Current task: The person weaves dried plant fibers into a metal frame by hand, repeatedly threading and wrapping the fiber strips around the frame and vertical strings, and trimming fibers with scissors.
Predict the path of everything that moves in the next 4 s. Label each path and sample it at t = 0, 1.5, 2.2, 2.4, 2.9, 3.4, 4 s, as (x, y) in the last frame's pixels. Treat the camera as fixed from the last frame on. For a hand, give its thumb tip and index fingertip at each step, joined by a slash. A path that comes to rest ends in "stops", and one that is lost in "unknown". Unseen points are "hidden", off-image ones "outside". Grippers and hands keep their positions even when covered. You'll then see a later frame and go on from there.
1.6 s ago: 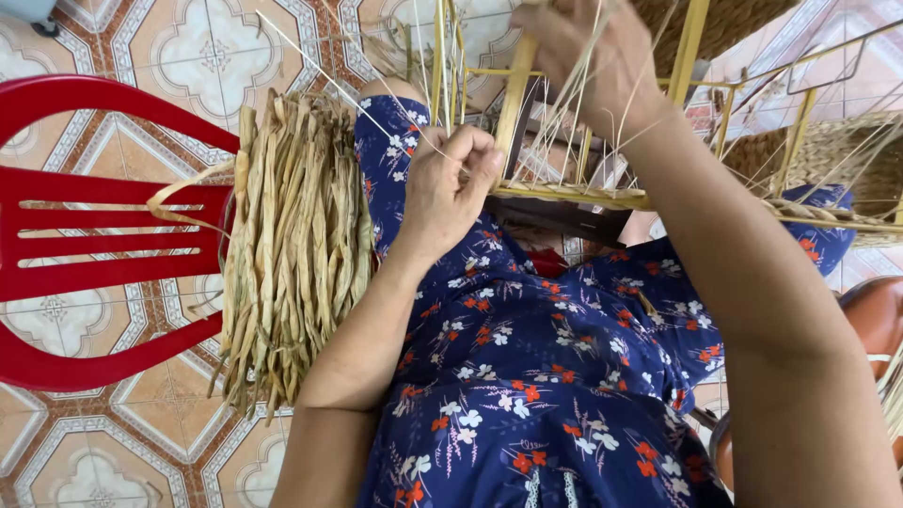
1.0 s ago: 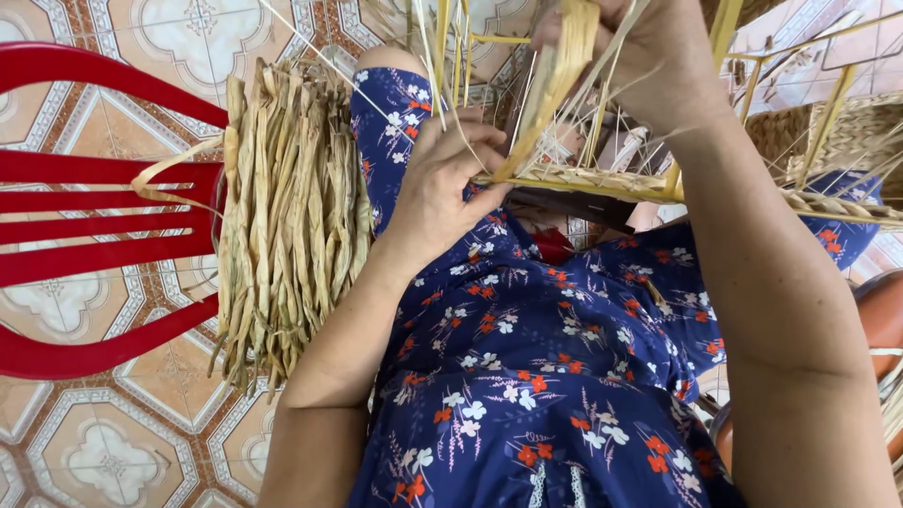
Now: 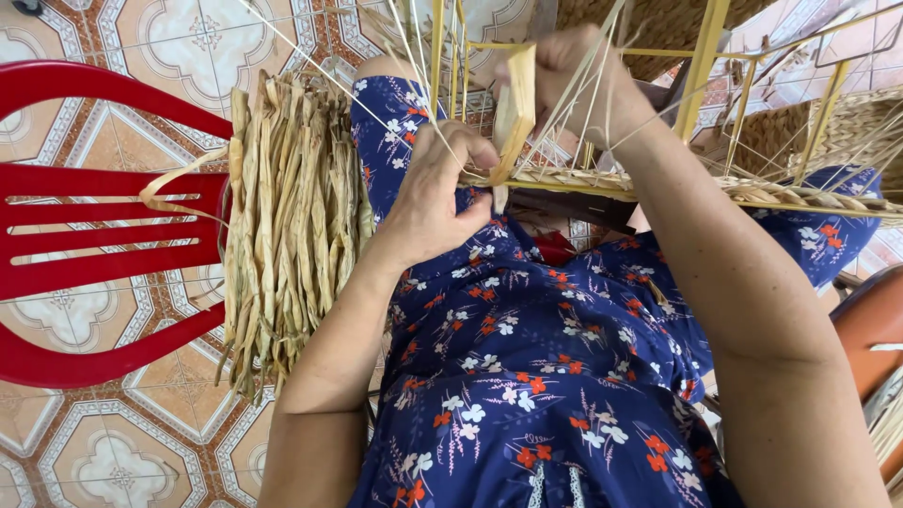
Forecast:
yellow metal basket frame with strings: (684, 92) (675, 93) (682, 86) (679, 101) (676, 96) (663, 105) (669, 103)
flat dried fiber strip: (519, 99) (620, 286) (582, 58) (584, 44) (606, 51) (597, 210) (532, 82)
left hand: (490, 196)/(487, 159) (500, 164)/(487, 164) (498, 167)/(486, 165) (483, 173)/(473, 167) (477, 179)/(472, 165) (478, 169)/(475, 155) (484, 162)/(479, 150)
right hand: (498, 74)/(498, 70) (594, 276)/(598, 307) (612, 193)/(633, 136) (591, 209)/(618, 151) (628, 156)/(606, 136) (528, 182)/(495, 180) (557, 68)/(529, 38)

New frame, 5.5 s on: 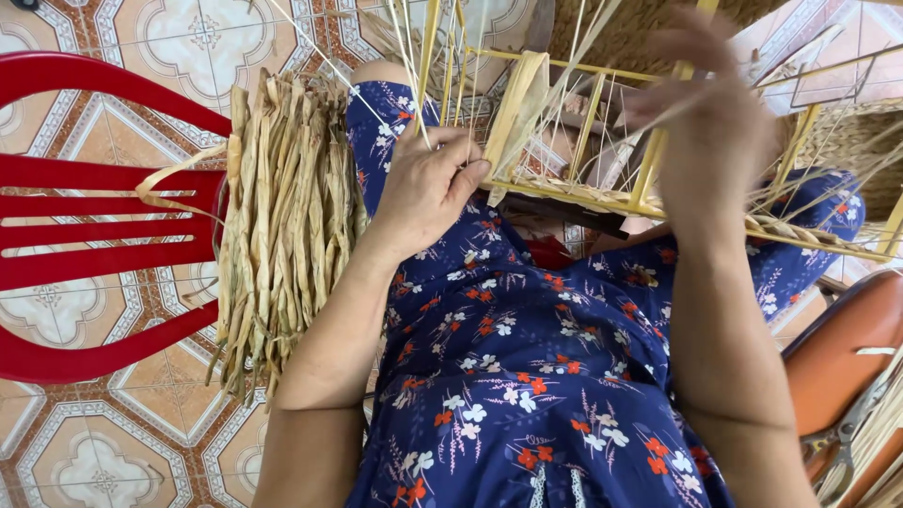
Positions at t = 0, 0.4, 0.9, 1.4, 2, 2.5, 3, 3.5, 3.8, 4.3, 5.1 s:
yellow metal basket frame with strings: (660, 110) (669, 109) (664, 105) (667, 107) (671, 109) stops
flat dried fiber strip: (519, 106) (521, 111) (522, 304) (604, 286) (517, 108) (518, 58) (549, 80) (533, 94) (524, 104) (520, 125) (504, 271)
left hand: (486, 167)/(474, 169) (488, 159)/(476, 166) (491, 157)/(481, 162) (494, 171)/(503, 172) (500, 165)/(479, 170) (504, 147)/(492, 157) (512, 198)/(505, 161) (503, 191)/(497, 155) (501, 192)/(486, 158) (513, 171)/(493, 170) (511, 171)/(490, 170)
right hand: (678, 95)/(667, 68) (501, 209)/(499, 189) (555, 296)/(535, 279) (555, 271)/(546, 257) (575, 140)/(577, 102) (639, 105)/(625, 75) (570, 16)/(572, 29) (538, 61)/(531, 79) (533, 80)/(522, 94) (736, 132)/(703, 120) (533, 230)/(520, 221)

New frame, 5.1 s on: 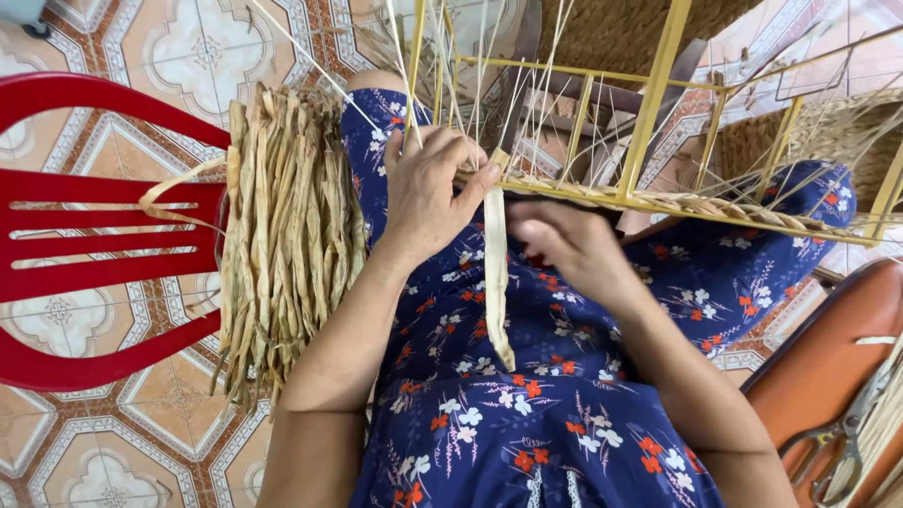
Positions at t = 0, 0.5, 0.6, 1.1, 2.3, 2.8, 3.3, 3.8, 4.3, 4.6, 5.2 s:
flat dried fiber strip: (495, 268) (579, 259) (583, 261) (485, 168) (552, 97) (530, 107) (512, 132) (520, 126) (507, 232) (513, 269) (542, 278)
left hand: (498, 171)/(478, 171) (484, 175)/(468, 160) (459, 192)/(443, 172) (496, 169)/(496, 149) (508, 194)/(505, 164) (513, 189)/(495, 168) (498, 188)/(487, 160) (499, 159)/(487, 169) (504, 160)/(490, 172) (510, 158)/(493, 167) (507, 154)/(511, 162)
right hand: (522, 227)/(510, 219) (589, 267)/(582, 303) (597, 270)/(582, 302) (624, 195)/(597, 211) (581, 46)/(578, 34) (547, 92)/(533, 96) (522, 140)/(520, 148) (653, 201)/(646, 185) (512, 302)/(514, 295) (533, 236)/(537, 218) (529, 249)/(519, 275)

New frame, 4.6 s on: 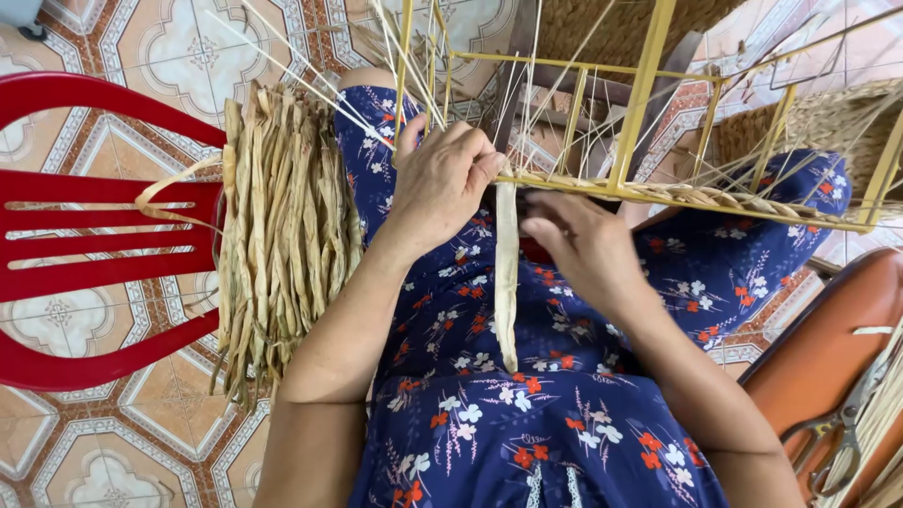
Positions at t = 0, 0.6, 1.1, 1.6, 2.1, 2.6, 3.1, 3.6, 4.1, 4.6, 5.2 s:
flat dried fiber strip: (506, 268) (535, 277) (567, 240) (567, 77) (568, 89) (524, 66) (537, 149) (524, 119) (527, 116) (517, 126) (514, 134)
left hand: (501, 158)/(485, 167) (498, 154)/(502, 162) (513, 189)/(503, 182) (512, 187)/(501, 178) (510, 187)/(500, 181) (492, 153)/(486, 149) (487, 154)/(484, 150) (509, 170)/(501, 152) (503, 193)/(491, 172) (495, 195)/(484, 167) (503, 172)/(487, 178)
right hand: (525, 235)/(529, 217) (522, 248)/(513, 275) (574, 165)/(544, 191) (571, 193)/(552, 169) (569, 178)/(563, 190) (631, 117)/(612, 107) (548, 183)/(533, 199) (538, 102)/(513, 85) (527, 104)/(516, 103) (515, 124)/(505, 119) (590, 216)/(567, 221)

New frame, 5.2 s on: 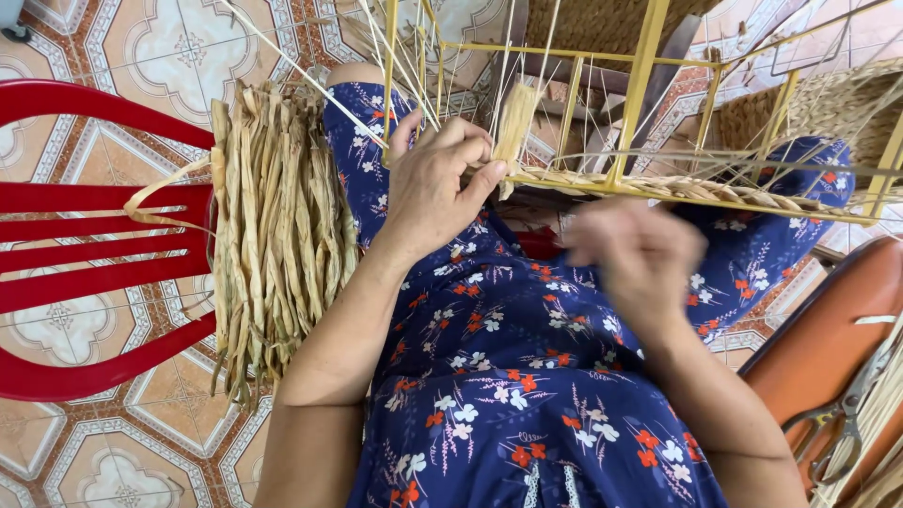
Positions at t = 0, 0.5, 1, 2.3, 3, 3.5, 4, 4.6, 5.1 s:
flat dried fiber strip: (515, 124) (502, 223) (548, 262) (536, 117) (534, 120) (528, 128) (534, 147) (555, 236) (527, 243)
left hand: (504, 165)/(488, 170) (506, 162)/(485, 165) (505, 157)/(489, 163) (527, 192)/(514, 155) (523, 186)/(510, 143) (511, 166)/(494, 167) (516, 154)/(499, 157) (527, 154)/(507, 162) (521, 172)/(523, 172)
right hand: (595, 211)/(571, 216) (509, 271)/(506, 278) (539, 246)/(534, 275) (560, 85)/(548, 75) (544, 107)/(531, 101) (604, 138)/(591, 118) (542, 196)/(524, 209) (560, 225)/(539, 214) (523, 262)/(521, 298)

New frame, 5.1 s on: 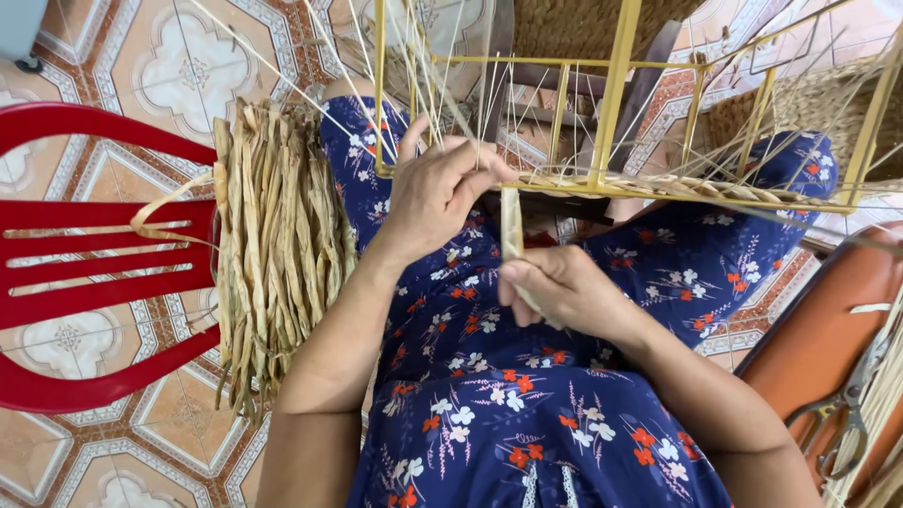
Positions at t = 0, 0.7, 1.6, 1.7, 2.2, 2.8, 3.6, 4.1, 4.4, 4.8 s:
flat dried fiber strip: (514, 247) (511, 85) (524, 139) (522, 139) (513, 148) (510, 152) (512, 195) (524, 215) (557, 226) (522, 248)
left hand: (503, 179)/(504, 179) (507, 155)/(497, 171) (511, 192)/(487, 163) (509, 192)/(486, 160) (509, 190)/(497, 171) (518, 182)/(493, 171) (517, 173)/(496, 169) (517, 174)/(493, 181) (515, 182)/(504, 156) (531, 227)/(529, 184)
right hand: (510, 265)/(512, 301) (566, 175)/(525, 173) (540, 130)/(526, 115) (535, 128)/(524, 115) (535, 137)/(518, 125) (529, 159)/(516, 138) (516, 238)/(507, 254) (524, 218)/(510, 240) (568, 233)/(555, 274) (531, 241)/(507, 258)

